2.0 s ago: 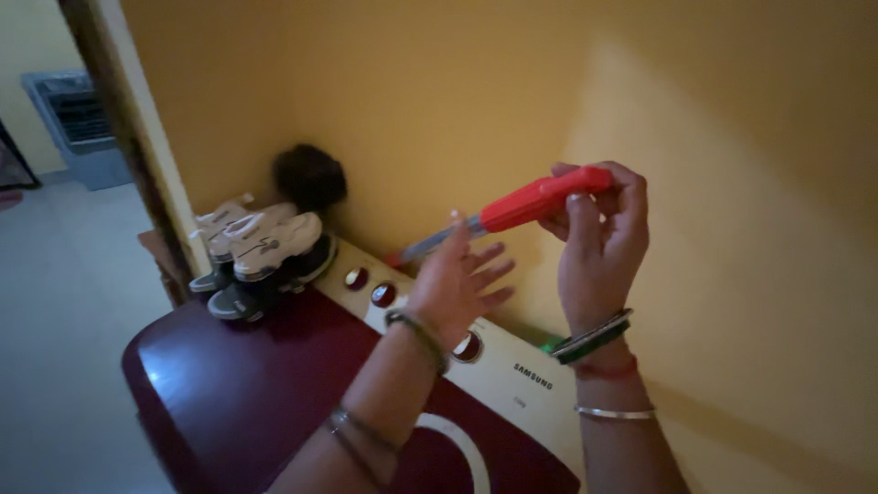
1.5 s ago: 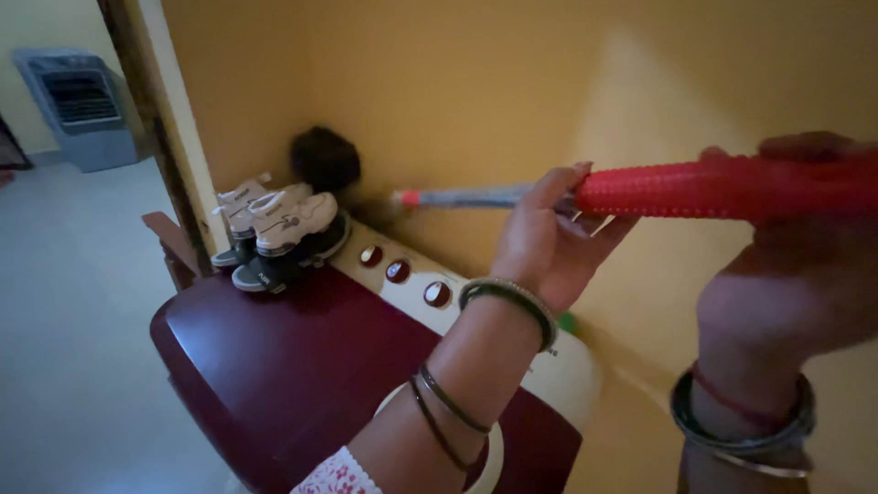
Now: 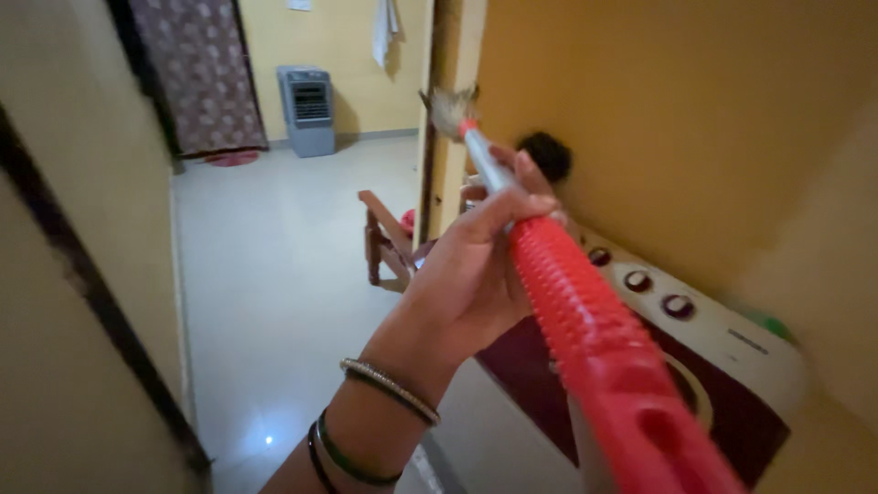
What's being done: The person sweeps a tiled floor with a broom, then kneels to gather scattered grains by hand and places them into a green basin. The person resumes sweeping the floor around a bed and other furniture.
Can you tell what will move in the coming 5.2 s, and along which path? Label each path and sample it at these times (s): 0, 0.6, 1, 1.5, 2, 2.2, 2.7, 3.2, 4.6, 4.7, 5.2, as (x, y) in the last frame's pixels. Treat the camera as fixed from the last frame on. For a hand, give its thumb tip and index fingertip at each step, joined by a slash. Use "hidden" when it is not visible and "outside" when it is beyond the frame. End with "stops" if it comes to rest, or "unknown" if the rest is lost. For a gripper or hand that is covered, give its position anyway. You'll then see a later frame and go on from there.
grass broom with red and silver handle: (483, 155) (328, 262) (327, 335) (318, 390) (312, 438) (301, 433) (324, 409) (342, 384) (334, 417) (324, 409) (346, 440)
left hand: (546, 199)/(542, 168) (359, 285)/(358, 275) (338, 353)/(353, 358) (337, 433)/(355, 437) outside outside (312, 488)/(322, 481) (322, 424)/(333, 425) (314, 465)/(319, 476) (316, 461)/(315, 463) (314, 484)/outside
right hand: (527, 181)/(521, 141) (365, 261)/(343, 251) (344, 343)/(337, 326) (336, 408)/(340, 380) (327, 476)/(335, 452) (312, 466)/(316, 464) (315, 455)/(322, 456) (333, 417)/(330, 426) (321, 457)/(328, 455) (321, 451)/(329, 443) (325, 488)/(332, 491)

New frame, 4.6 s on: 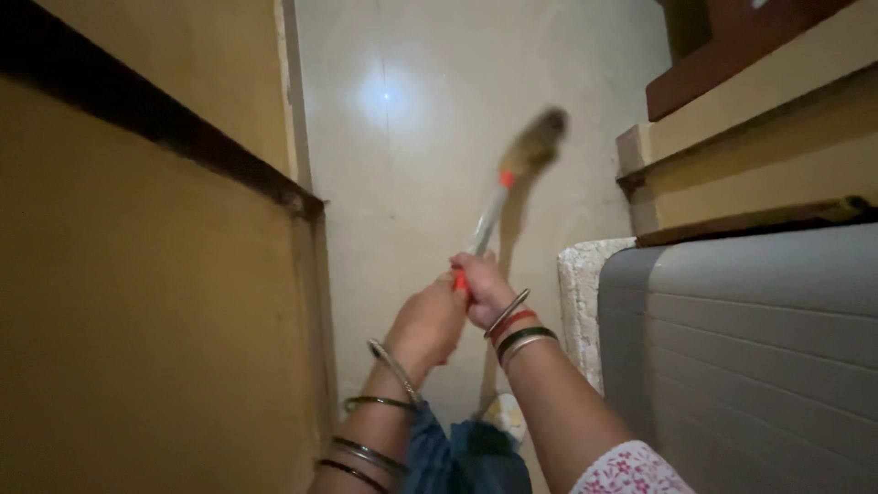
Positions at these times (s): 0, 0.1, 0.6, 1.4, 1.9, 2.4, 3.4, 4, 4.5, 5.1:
grass broom with red and silver handle: (491, 215) (484, 200) (497, 251) (496, 193) (531, 191) (586, 213) (520, 177) (554, 170) (554, 223) (521, 217)
left hand: (461, 289)/(458, 298) (470, 291)/(460, 284) (455, 315)/(443, 322) (492, 312)/(465, 285) (504, 274)/(488, 260) (538, 288)/(530, 256) (520, 264)/(502, 243) (496, 211)/(476, 208) (492, 209)/(490, 211) (488, 216)/(488, 219)
right hand: (453, 255)/(459, 253) (459, 253)/(469, 242) (446, 291)/(452, 293) (470, 269)/(491, 244) (493, 246)/(521, 229) (534, 261)/(544, 256) (504, 237)/(509, 239) (635, 242)/(649, 222) (607, 245)/(626, 231) (588, 235)/(600, 222)

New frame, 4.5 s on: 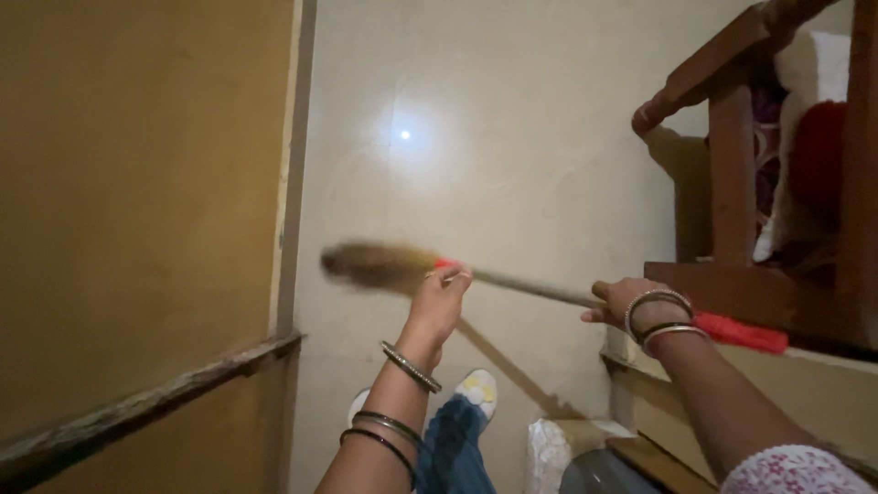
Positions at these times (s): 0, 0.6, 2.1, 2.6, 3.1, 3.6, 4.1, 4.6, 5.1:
grass broom with red and silver handle: (528, 285) (496, 278) (461, 204) (408, 231) (313, 222) (412, 168) (337, 184) (358, 135) (454, 121)
left hand: (467, 276)/(464, 272) (461, 279)/(461, 279) (446, 322)/(445, 301) (417, 315)/(442, 314) (366, 314)/(379, 294) (392, 274)/(419, 267) (363, 274)/(382, 263) (393, 228)/(403, 224) (447, 196)/(469, 195)
right hand: (581, 317)/(599, 300) (563, 307)/(575, 292) (448, 300)/(471, 274) (417, 302)/(428, 302) (365, 299)/(377, 273) (399, 257)/(417, 244) (361, 258)/(379, 236) (389, 217)/(403, 189) (444, 190)/(470, 175)

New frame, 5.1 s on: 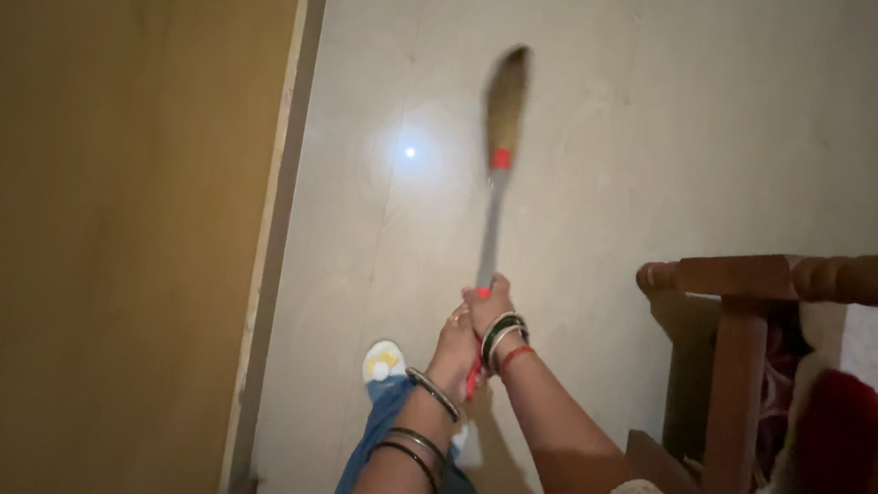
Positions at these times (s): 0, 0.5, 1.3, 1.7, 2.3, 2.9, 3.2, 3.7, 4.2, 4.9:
grass broom with red and silver handle: (492, 217) (378, 241) (407, 255) (538, 287) (430, 272) (536, 274) (566, 388) (563, 309) (552, 378) (528, 376)
left hand: (465, 307)/(490, 309) (416, 338)/(437, 327) (418, 356)/(448, 352) (472, 349)/(488, 376) (429, 363)/(466, 376) (450, 359)/(464, 393) (468, 396)/(451, 433) (469, 377)/(476, 410) (472, 411)/(467, 451) (446, 419)/(445, 453)
right hand: (464, 287)/(497, 271) (411, 330)/(427, 286) (421, 341)/(444, 302) (478, 345)/(512, 342) (433, 358)/(453, 332) (463, 346)/(490, 340) (467, 391)/(492, 402) (475, 368)/(505, 360) (473, 401)/(491, 409) (449, 412)/(475, 416)

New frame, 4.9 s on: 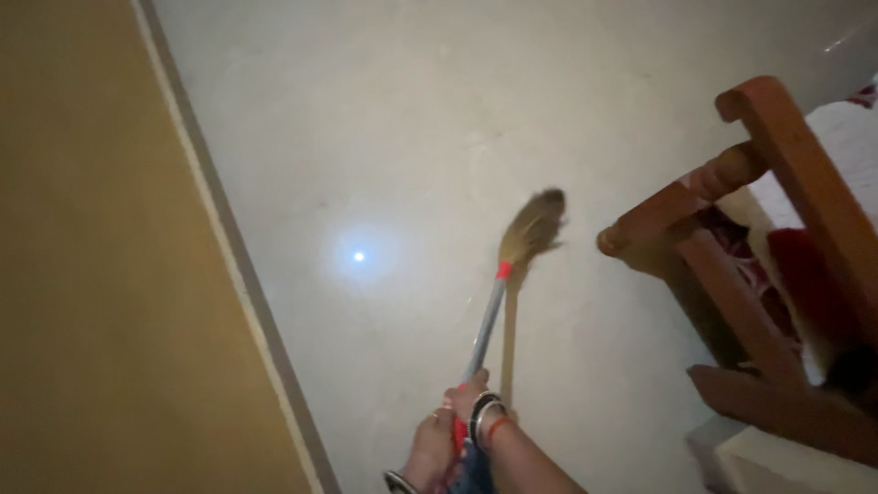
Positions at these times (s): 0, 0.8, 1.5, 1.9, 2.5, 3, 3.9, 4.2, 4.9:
grass broom with red and silver handle: (488, 318) (516, 351) (610, 349) (657, 347) (658, 318) (617, 239) (594, 247) (565, 187) (560, 239)
left hand: (443, 401)/(460, 428) (494, 461)/(518, 486) (586, 455)/(590, 466) (609, 404)/(613, 423) (618, 375)/(616, 375) (592, 308)/(595, 311) (536, 300)/(530, 291) (533, 289)/(521, 273) (537, 343)/(526, 329)
right hand: (448, 394)/(474, 380) (492, 440)/(509, 413) (565, 428)/(580, 405) (583, 390)/(588, 384) (586, 352)/(582, 353) (568, 284)/(564, 295) (521, 282)/(540, 283) (514, 265)/(530, 253) (511, 322)/(529, 309)

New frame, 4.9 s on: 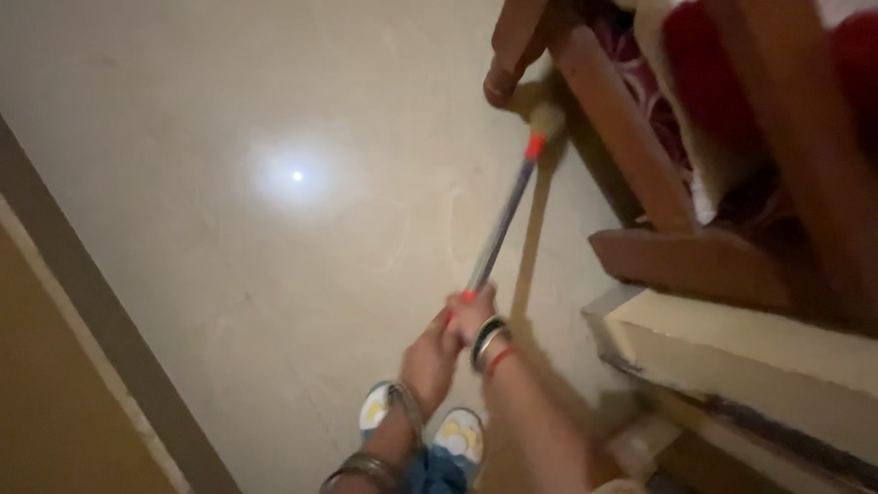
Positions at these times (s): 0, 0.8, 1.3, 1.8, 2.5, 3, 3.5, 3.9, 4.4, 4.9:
grass broom with red and silver handle: (509, 209) (437, 297) (400, 252) (372, 220) (322, 196) (437, 257) (322, 178) (363, 194) (285, 153) (350, 179)
left hand: (455, 319)/(452, 303) (343, 405)/(350, 393) (317, 417)/(331, 397) (324, 381)/(333, 368) (341, 353)/(344, 336) (346, 292)/(356, 292) (349, 303)/(361, 301) (372, 300)/(382, 298) (350, 262)/(376, 250) (381, 277)/(394, 264)
right hand: (450, 295)/(474, 284) (354, 364)/(360, 365) (329, 366)/(368, 350) (330, 341)/(368, 317) (336, 325)/(356, 284) (533, 301)/(536, 274) (415, 260)/(424, 228) (445, 255)/(460, 235) (344, 249)/(361, 223) (371, 254)/(389, 232)

